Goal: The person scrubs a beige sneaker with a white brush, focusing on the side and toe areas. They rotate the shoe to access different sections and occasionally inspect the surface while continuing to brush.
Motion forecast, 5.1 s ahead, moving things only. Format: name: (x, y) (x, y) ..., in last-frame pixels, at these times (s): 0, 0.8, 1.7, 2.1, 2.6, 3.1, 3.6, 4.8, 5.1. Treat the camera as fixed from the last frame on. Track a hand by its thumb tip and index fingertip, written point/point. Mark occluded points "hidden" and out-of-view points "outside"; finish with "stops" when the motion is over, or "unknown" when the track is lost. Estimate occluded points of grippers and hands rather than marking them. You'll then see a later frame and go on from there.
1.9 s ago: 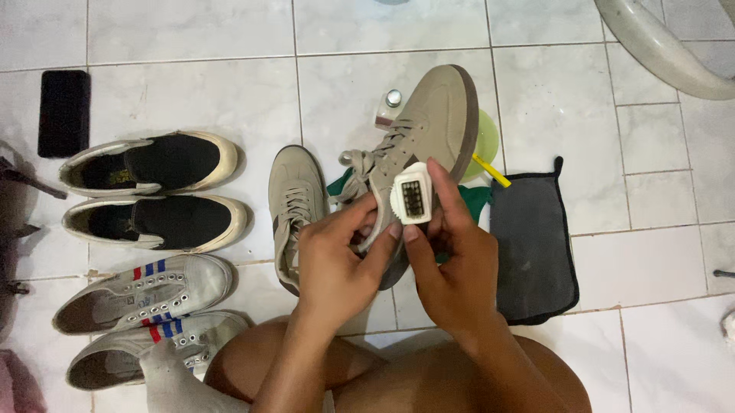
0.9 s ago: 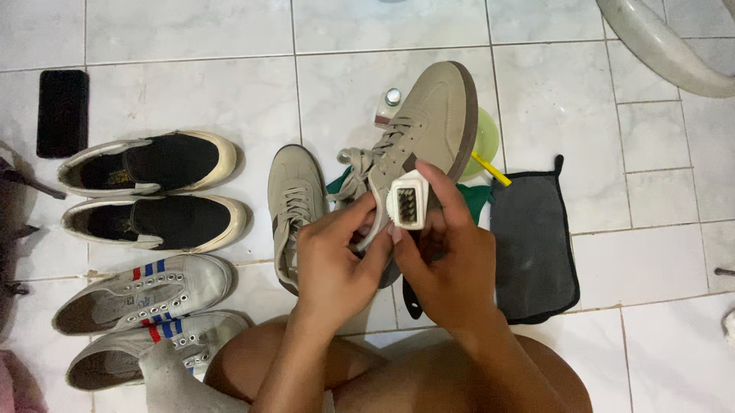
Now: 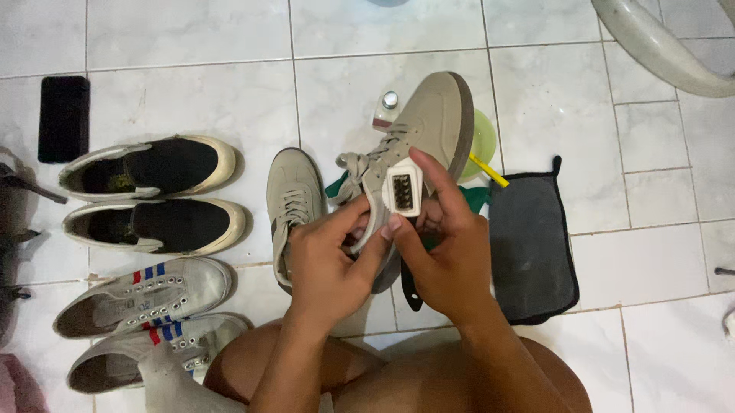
beige sneaker with brown stripe: (413, 155) (404, 161) (402, 156) (400, 161) (400, 160) (399, 156) (399, 159) stops
white brush with black handle: (404, 201) (396, 219) (395, 205) (390, 221) (393, 211) (393, 213) (395, 213) (393, 223) (392, 224)
right hand: (394, 225)/(410, 162) (392, 241)/(390, 181) (387, 230)/(394, 175) (384, 240)/(386, 188) (385, 235)/(392, 182) (386, 237)/(386, 186) (387, 234)/(391, 186) (387, 246)/(382, 198) (385, 242)/(381, 195)

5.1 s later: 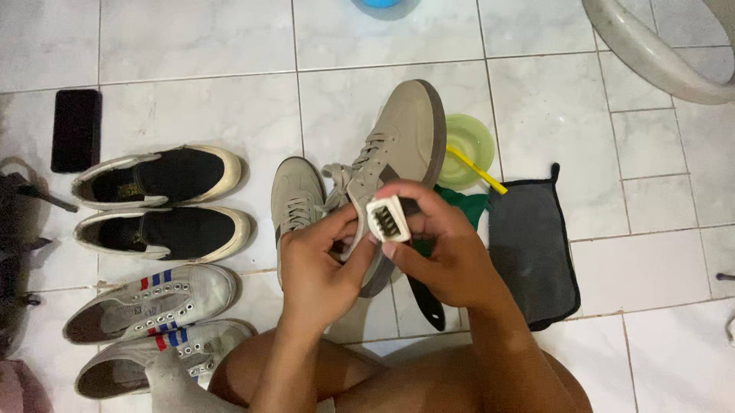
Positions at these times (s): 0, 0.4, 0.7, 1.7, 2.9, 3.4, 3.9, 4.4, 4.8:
white brush with black handle: (390, 228) (393, 215) (394, 211) (392, 214) (393, 212) (392, 214) (390, 222) (390, 206) (388, 220)
left hand: (375, 237)/(378, 214) (379, 236)/(379, 211) (382, 237)/(380, 211) (380, 237)/(381, 213) (377, 236)/(380, 222) (378, 237)/(380, 217) (372, 239)/(376, 222) (377, 236)/(374, 235) (375, 237)/(380, 225)
right hand: (384, 245)/(380, 200) (383, 237)/(388, 188) (386, 234)/(388, 187) (387, 238)/(382, 191) (386, 236)/(382, 189) (386, 239)/(381, 192) (386, 239)/(376, 189) (384, 228)/(382, 179) (386, 239)/(374, 193)

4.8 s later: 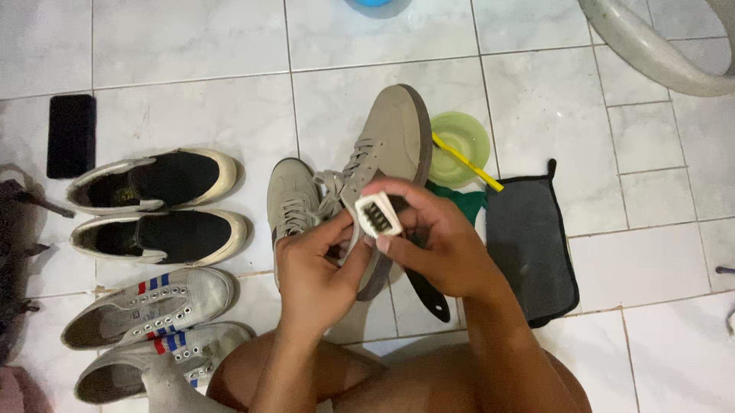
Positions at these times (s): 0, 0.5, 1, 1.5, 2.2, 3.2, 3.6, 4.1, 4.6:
beige sneaker with brown stripe: (382, 170) (377, 170) (378, 170) (382, 175) (396, 185) (420, 186) stops
white brush with black handle: (381, 224) (378, 215) (378, 217) (383, 227) (516, 154) (499, 161) (502, 165) (501, 171) (506, 170)
left hand: (369, 241)/(373, 229) (366, 238)/(371, 214) (369, 236)/(371, 214) (371, 239)/(374, 221) (360, 244)/(358, 214) (373, 264)/(358, 237) (372, 267)/(358, 210) (359, 259)/(356, 220) (366, 261)/(357, 222)
right hand: (380, 243)/(367, 196) (373, 236)/(367, 188) (375, 241)/(361, 194) (379, 244)/(363, 198) (515, 161)/(504, 140) (496, 178)/(463, 158) (496, 184)/(472, 158) (492, 192)/(470, 158) (501, 192)/(474, 157)

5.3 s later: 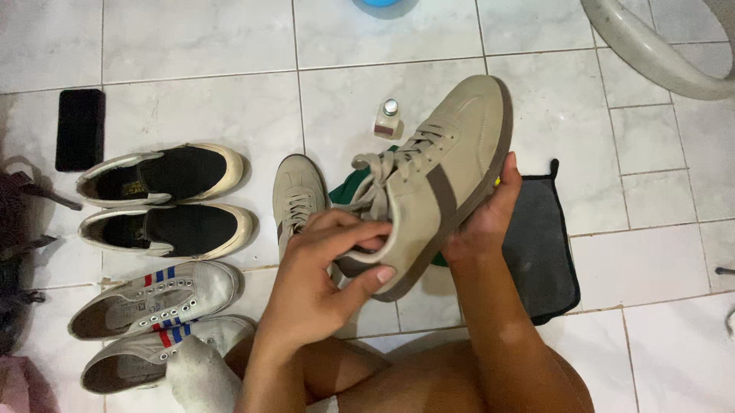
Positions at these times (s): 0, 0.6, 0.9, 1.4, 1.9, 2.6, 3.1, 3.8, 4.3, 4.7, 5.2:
beige sneaker with brown stripe: (430, 181) (419, 186) (383, 178) (362, 182) (356, 179) (358, 176) (347, 172) (361, 163) (373, 169) (365, 169) (378, 166)
white brush with black handle: hidden hidden (508, 163) (430, 214) (427, 208) (401, 201) (380, 202) (350, 201) (362, 200) (353, 209) (358, 187)
left hand: (390, 273)/(391, 230) (394, 276)/(393, 234) (367, 254)/(363, 223) (359, 246)/(363, 209) (358, 242)/(360, 207) (359, 240)/(359, 202) (353, 239)/(354, 205) (358, 241)/(363, 222) (373, 242)/(378, 215) (359, 236)/(366, 212) (368, 236)/(376, 214)
right hand: (511, 163)/(461, 144) (492, 162)/(440, 140) (482, 168)/(477, 165) (445, 219)/(383, 194) (432, 218)/(385, 212) (404, 251)/(418, 174) (402, 235)/(400, 223) (368, 246)/(365, 219) (378, 244)/(376, 217) (369, 253)/(368, 229) (373, 231)/(371, 207)

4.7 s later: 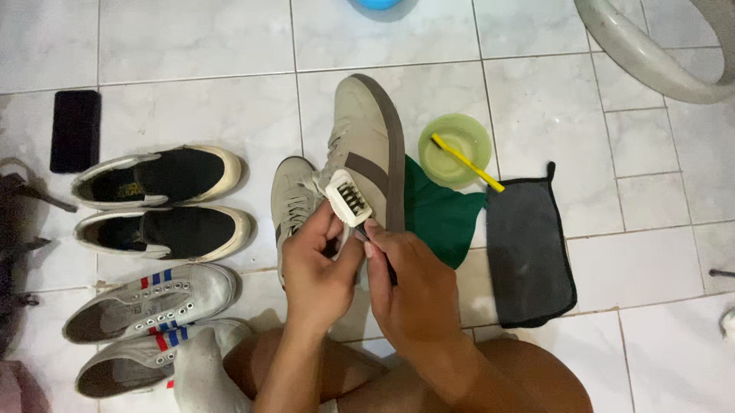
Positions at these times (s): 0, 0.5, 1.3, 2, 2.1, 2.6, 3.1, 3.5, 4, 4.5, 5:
beige sneaker with brown stripe: (365, 170) (379, 168) (357, 155) (361, 157) (349, 158) (369, 159) (365, 162) (348, 157) (368, 161) (340, 160) (337, 155)
white brush with black handle: (354, 210) (358, 188) (347, 200) (348, 205) (344, 217) (350, 193) (351, 201) (344, 218) (352, 189) (341, 222) (336, 223)
left hand: (359, 238)/(366, 213) (369, 238)/(376, 215) (353, 233)/(358, 202) (356, 237)/(360, 217) (345, 234)/(346, 218) (365, 235)/(370, 223) (363, 240)/(366, 213) (349, 231)/(335, 222) (366, 239)/(362, 201) (345, 231)/(345, 202) (340, 229)/(337, 198)
right hand: (370, 254)/(368, 230) (373, 233)/(371, 209) (364, 248)/(363, 221) (369, 252)/(366, 226) (363, 265)/(359, 240) (370, 235)/(367, 211) (370, 246)/(367, 222) (363, 262)/(359, 244) (368, 229)/(365, 214) (362, 262)/(357, 240) (361, 267)/(353, 252)

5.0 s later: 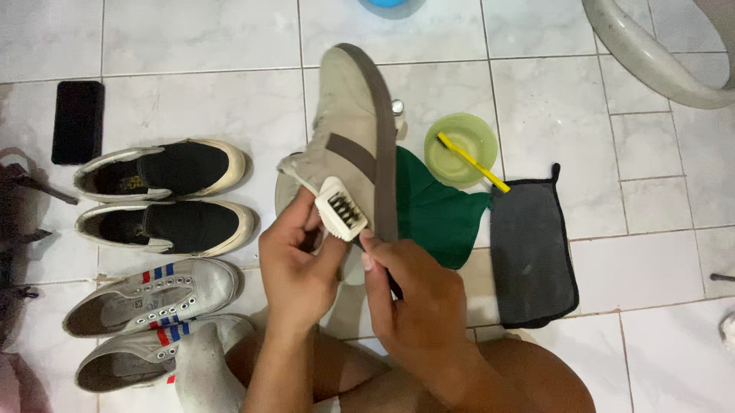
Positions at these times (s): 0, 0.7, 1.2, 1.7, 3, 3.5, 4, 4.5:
beige sneaker with brown stripe: (350, 151) (369, 156) (380, 153) (405, 173) (480, 155) (501, 147) (494, 149) (496, 155)
white brush with black handle: (348, 220) (355, 209) (361, 189) (523, 138) (579, 151) (599, 147) (594, 148) (604, 147)
left hand: (351, 226)/(349, 196) (363, 229)/(366, 208) (372, 238)/(377, 232) (387, 248)/(392, 218) (414, 282)/(382, 191) (405, 246)/(394, 203) (408, 243)/(386, 200) (398, 243)/(388, 228)
right hand: (372, 266)/(364, 250) (377, 254)/(372, 240) (382, 231)/(376, 213) (529, 177)/(502, 166) (515, 195)/(525, 144) (523, 203)/(529, 135) (519, 204)/(525, 137) (533, 208)/(530, 146)

